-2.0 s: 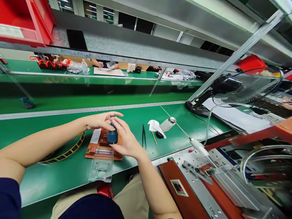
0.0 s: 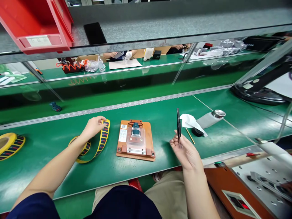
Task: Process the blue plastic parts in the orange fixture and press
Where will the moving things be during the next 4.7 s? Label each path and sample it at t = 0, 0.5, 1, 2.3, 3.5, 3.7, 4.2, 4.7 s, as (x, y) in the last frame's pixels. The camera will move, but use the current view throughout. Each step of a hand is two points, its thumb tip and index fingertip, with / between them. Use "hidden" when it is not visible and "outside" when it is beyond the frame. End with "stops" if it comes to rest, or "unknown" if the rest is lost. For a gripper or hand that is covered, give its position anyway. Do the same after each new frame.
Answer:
black tweezers: (179, 127) (138, 121) (133, 120) (156, 119) (176, 125) (171, 124) (168, 134) (168, 134)
yellow label strip roll: (100, 141) (99, 150) (101, 150) (102, 137) stops
clear hinged fixture lid: (136, 139) (136, 139) (136, 139) (136, 139) (136, 137) (139, 171) stops
left hand: (110, 125)/(107, 122) (105, 133)/(102, 133) (109, 131)/(108, 132) (135, 157)/(138, 147) (138, 143)/(135, 124) (133, 174)/(142, 181) (131, 181)/(143, 181) (131, 179)/(143, 181)
right hand: (179, 136)/(175, 132) (127, 126)/(130, 123) (121, 127)/(124, 125) (144, 126)/(146, 125) (167, 126)/(166, 126) (169, 132)/(167, 127) (155, 137)/(149, 130) (142, 134)/(135, 133)

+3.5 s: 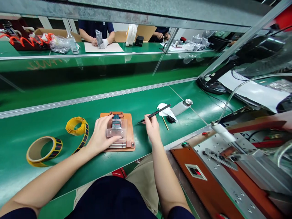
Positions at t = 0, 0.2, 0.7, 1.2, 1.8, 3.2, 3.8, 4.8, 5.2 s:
blue plastic housing: (116, 122) (116, 122) (116, 122) (116, 122) (115, 123) (114, 126) (106, 130) (121, 124) (125, 124)
black tweezers: (154, 114) (150, 113) (148, 122) stops
clear hinged fixture lid: (116, 130) (119, 163) (117, 162) (118, 162) (117, 161) (115, 164) stops
left hand: (118, 135)/(114, 117) (113, 168)/(121, 174) (112, 174)/(123, 172) (112, 173)/(123, 172) (113, 177)/(124, 173) (115, 119)/(117, 111) (111, 113)/(108, 122) (115, 114)/(120, 107) (128, 131)/(125, 112)
right hand: (146, 116)/(146, 116) (148, 121)/(146, 116) (135, 127)/(129, 121) (122, 126)/(116, 125) (119, 119)/(120, 119) (120, 124)/(125, 125) (114, 125)/(113, 131) (119, 134)/(127, 118) (128, 134)/(131, 119)

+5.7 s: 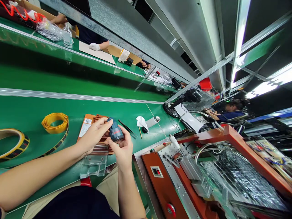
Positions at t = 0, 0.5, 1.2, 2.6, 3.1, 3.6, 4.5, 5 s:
blue plastic housing: (115, 130) (136, 139) (188, 189) (152, 179) hidden hidden (153, 177) (154, 178)
left hand: (114, 121)/(114, 123) (125, 139)/(120, 127) (165, 176)/(159, 169) (137, 175)/(146, 173) unknown
right hand: (108, 140)/(117, 127) (117, 145)/(127, 131) outside/(203, 212) outside outside outside outside outside

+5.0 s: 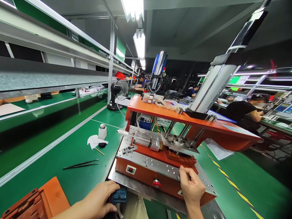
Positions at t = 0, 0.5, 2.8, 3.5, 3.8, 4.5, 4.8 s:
blue plastic housing: (118, 195) (119, 195) (185, 155) hidden hidden hidden hidden
black tweezers: (81, 164) (81, 164) (81, 164) hidden hidden (56, 163) (54, 164)
left hand: (116, 212)/(121, 196) (114, 210)/(121, 194) (138, 167)/(137, 158) unknown

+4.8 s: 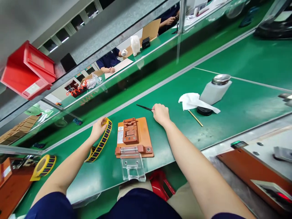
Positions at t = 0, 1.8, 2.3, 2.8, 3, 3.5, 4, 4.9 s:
black tweezers: (146, 108) (158, 105) (164, 104) (157, 107) stops
yellow label strip roll: (101, 142) (107, 127) stops
left hand: (106, 125)/(106, 118) (128, 112)/(129, 118) stops
right hand: (154, 110)/(153, 110) (160, 109)/(163, 107) (171, 109)/(169, 106) (161, 109)/(164, 108) stops

